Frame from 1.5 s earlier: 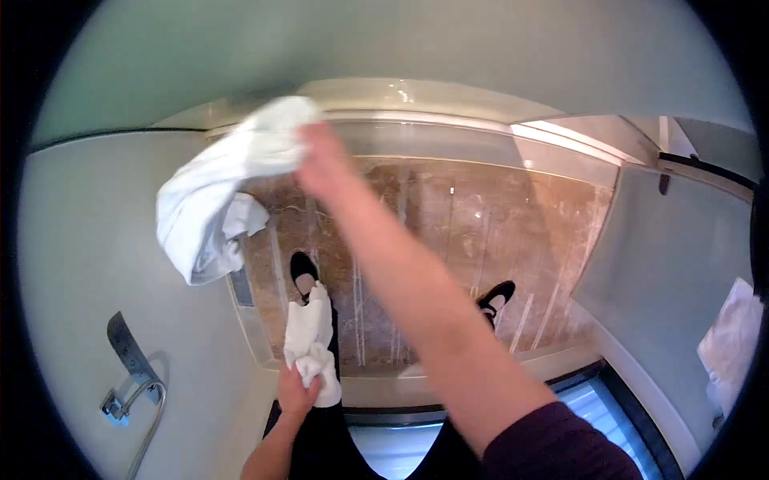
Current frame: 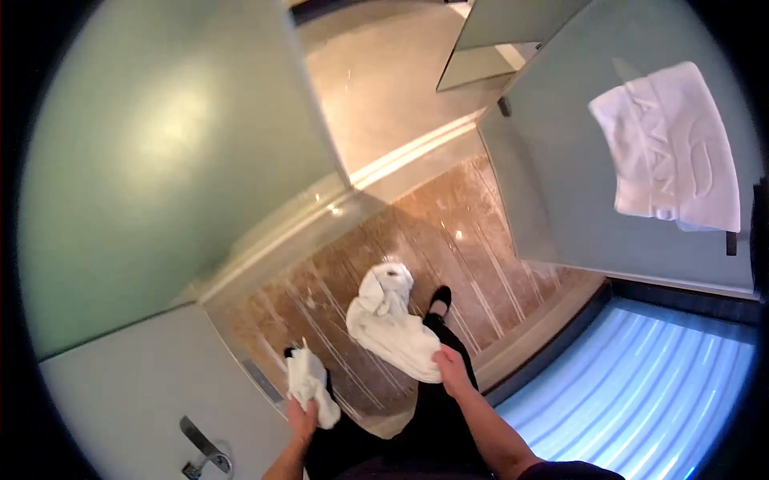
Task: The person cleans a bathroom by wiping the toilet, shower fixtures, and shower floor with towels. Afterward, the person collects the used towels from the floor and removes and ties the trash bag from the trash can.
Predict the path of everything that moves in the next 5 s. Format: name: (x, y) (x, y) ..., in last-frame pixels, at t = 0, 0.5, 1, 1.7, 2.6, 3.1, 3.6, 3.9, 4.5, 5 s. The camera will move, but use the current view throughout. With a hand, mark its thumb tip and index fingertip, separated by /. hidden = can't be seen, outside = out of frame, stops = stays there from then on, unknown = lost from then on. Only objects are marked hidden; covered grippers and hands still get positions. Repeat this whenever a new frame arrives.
large white towel: (390, 324) (677, 290) outside outside (156, 73) (181, 141) (177, 148) (226, 105) (235, 96) (233, 89)
small white towel: (310, 384) hidden hidden outside (146, 141) (182, 196) (160, 211) (161, 177) (159, 168) (157, 169)
left hand: (313, 404)/(303, 390) (585, 318)/(552, 259) outside outside/(243, 7) (142, 143)/(129, 155) (168, 177)/(158, 193) (170, 187)/(163, 203) (154, 168)/(144, 182) (162, 170)/(156, 182) (153, 174)/(148, 183)
right hand: (431, 357)/(424, 350) (684, 347)/(671, 306) (592, 35)/(566, 10) outside (147, 74)/(141, 76) (182, 130)/(178, 120) (180, 159)/(171, 166) (244, 117)/(241, 123) (244, 63)/(233, 70) (238, 107)/(239, 103)

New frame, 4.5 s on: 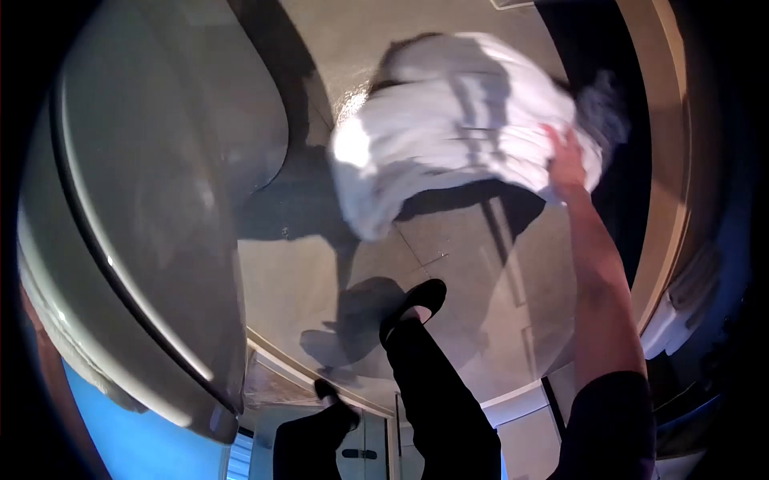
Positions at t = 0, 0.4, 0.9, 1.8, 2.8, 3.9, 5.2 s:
large white towel: (463, 126) (474, 145) (308, 337) (149, 262) (275, 363) (355, 236) (391, 343)
small white towel: (78, 354) (67, 312) hidden hidden hidden hidden hidden
black trash can with silver rim: (89, 245) (89, 245) (89, 245) (50, 260) hidden hidden hidden
purple trash bag: (80, 249) (80, 249) (80, 249) (46, 271) hidden hidden hidden
left hand: (77, 313)/(63, 296) (55, 283)/(46, 262) unknown
right hand: (557, 164)/(548, 126) (407, 174)/(428, 162) (300, 298)/(315, 286) (99, 190)/(101, 149) (304, 326)/(311, 305) (466, 213)/(467, 178) (493, 337)/(487, 325)

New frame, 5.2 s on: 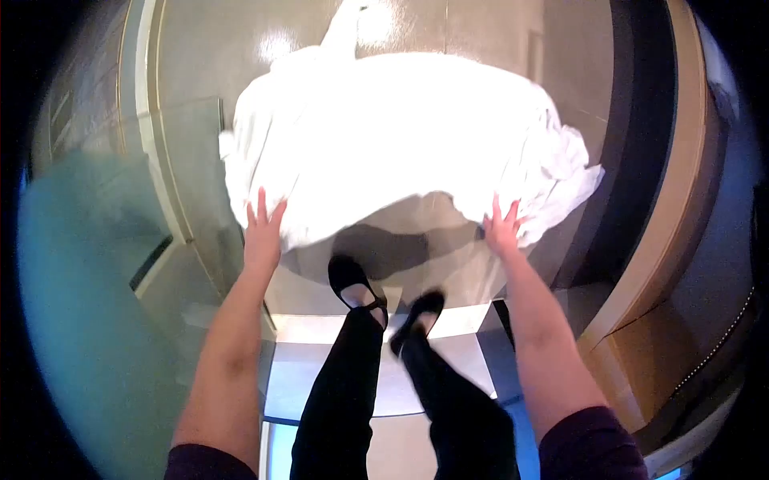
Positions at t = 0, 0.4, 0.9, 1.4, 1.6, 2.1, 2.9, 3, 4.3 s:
large white towel: (402, 138) (400, 182) (476, 363) (718, 338) hidden hidden hidden hidden hidden
left hand: (266, 236)/(283, 204) (290, 300)/(279, 259) unknown
right hand: (488, 219)/(496, 193) (494, 302)/(494, 283) outside unknown

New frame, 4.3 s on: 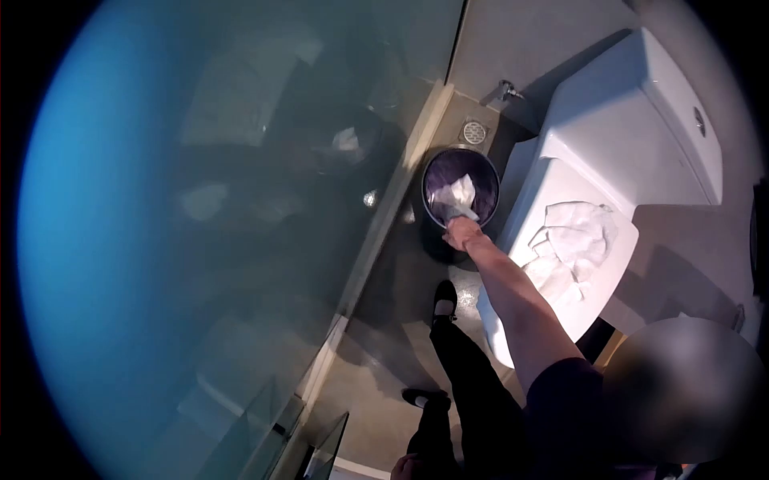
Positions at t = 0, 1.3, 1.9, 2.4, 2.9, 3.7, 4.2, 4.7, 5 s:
black trash can with silver rim: (459, 196) (358, 429) (363, 425) (321, 413) (308, 364) outside hidden hidden hidden
purple trash bag: (460, 190) (354, 436) (360, 430) (350, 428) (356, 426) outside outside outside outside
black inner bin bucket: hidden hidden (345, 403) (367, 459) stops
left hand: (412, 460)/(417, 455) (371, 448)/(361, 446) (378, 441)/(379, 439) (364, 446)/(367, 445) (360, 437)/(358, 435) outside outside outside outside
right hand: (443, 240)/(452, 235) (370, 435)/(365, 423) (375, 417)/(370, 410) (334, 431)/(336, 423) (315, 370)/(324, 364) outside outside outside outside

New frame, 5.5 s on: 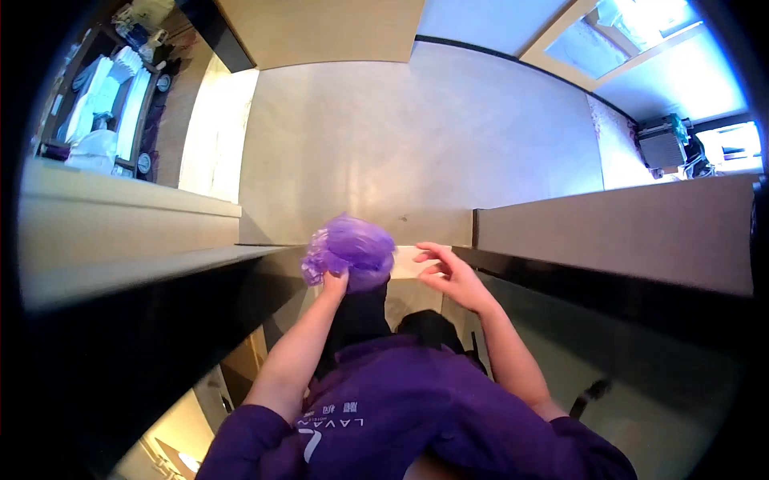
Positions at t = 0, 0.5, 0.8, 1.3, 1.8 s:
purple trash bag: (351, 253) (313, 221) (330, 234) (331, 225) (303, 159)
left hand: (349, 258)/(336, 252) (317, 219)/(317, 221) (323, 232)/(324, 234) (333, 219)/(336, 224) (298, 155)/(296, 157)
right hand: (426, 278)/(421, 254) (410, 218)/(414, 215) (401, 222)/(401, 216) (366, 206)/(367, 205) (301, 125)/(300, 118)

